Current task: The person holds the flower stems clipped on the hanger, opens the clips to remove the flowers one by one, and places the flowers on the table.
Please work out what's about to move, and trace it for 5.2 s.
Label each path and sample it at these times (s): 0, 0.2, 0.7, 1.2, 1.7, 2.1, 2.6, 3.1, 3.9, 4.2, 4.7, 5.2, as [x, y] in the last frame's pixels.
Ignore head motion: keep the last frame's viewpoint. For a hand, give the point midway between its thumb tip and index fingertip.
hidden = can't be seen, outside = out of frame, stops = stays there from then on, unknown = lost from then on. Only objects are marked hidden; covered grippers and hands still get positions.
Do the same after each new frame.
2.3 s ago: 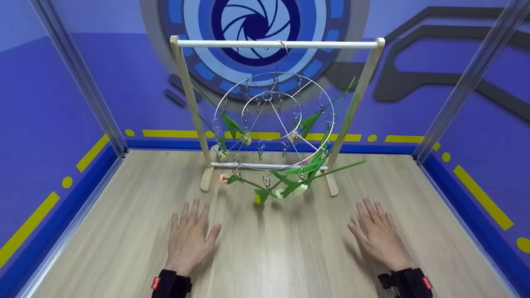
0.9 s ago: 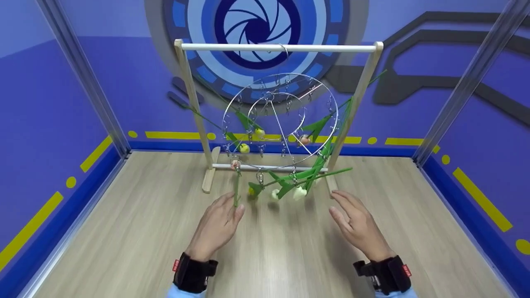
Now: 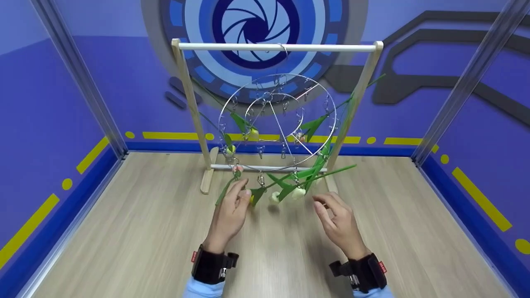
yellow artificial tulip: [261, 190] [261, 190] [261, 190] [272, 190] [277, 191] [281, 191] [287, 195] [289, 196] [289, 198] stops
left hand: [252, 187] [256, 185] [263, 185] [270, 186] [273, 186] [279, 187] [281, 186] [279, 186] [284, 188] stops
right hand: [317, 203] [316, 202] [309, 198] [308, 198] [297, 203] [291, 203] [288, 204] [290, 207] stops

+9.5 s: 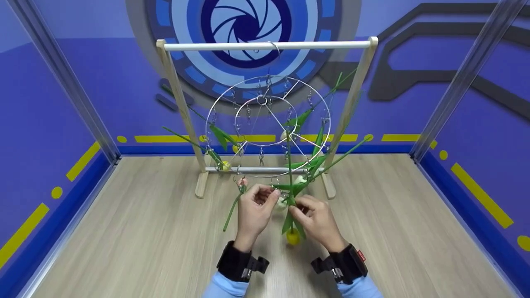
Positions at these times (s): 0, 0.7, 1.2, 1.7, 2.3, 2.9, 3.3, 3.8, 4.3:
yellow artificial tulip: [291, 202] [294, 202] [297, 202] [311, 202] [333, 200] [352, 197] [369, 192] [370, 192] [368, 196]
left hand: [280, 194] [281, 192] [282, 197] [276, 199] [277, 201] [278, 204] [282, 208] [290, 212] [294, 216]
right hand: [292, 209] [295, 209] [298, 208] [312, 210] [334, 207] [351, 205] [367, 201] stops

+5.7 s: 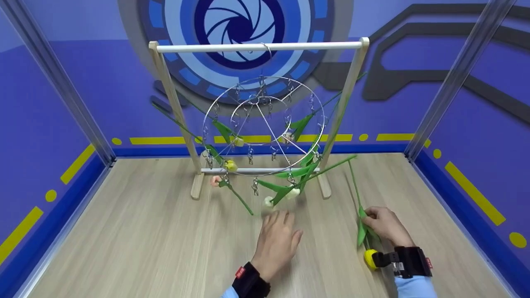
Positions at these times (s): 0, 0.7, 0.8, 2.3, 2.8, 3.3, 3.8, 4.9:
left hand: [300, 226] [300, 227] [300, 227] [289, 208] [284, 197] [282, 186] [287, 183] [289, 188]
right hand: [363, 221] [364, 223] [364, 223] [343, 211] [316, 205] [297, 200] [292, 197] [289, 198]

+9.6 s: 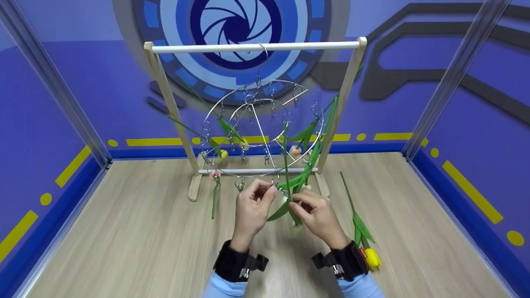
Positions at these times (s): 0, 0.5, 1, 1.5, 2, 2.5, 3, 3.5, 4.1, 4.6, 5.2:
white artificial tulip: [290, 199] [292, 199] [294, 198] [302, 197] [312, 199] [324, 200] [341, 197] [349, 198] [347, 202] [341, 207] [337, 213]
left hand: [278, 191] [278, 191] [277, 189] [274, 185] [275, 189] [273, 195] [273, 199] [276, 202] [277, 204] [284, 208] [291, 215]
right hand: [292, 204] [294, 204] [297, 204] [305, 203] [314, 205] [326, 205] [341, 204] [351, 204] [348, 206] [344, 211] [340, 217]

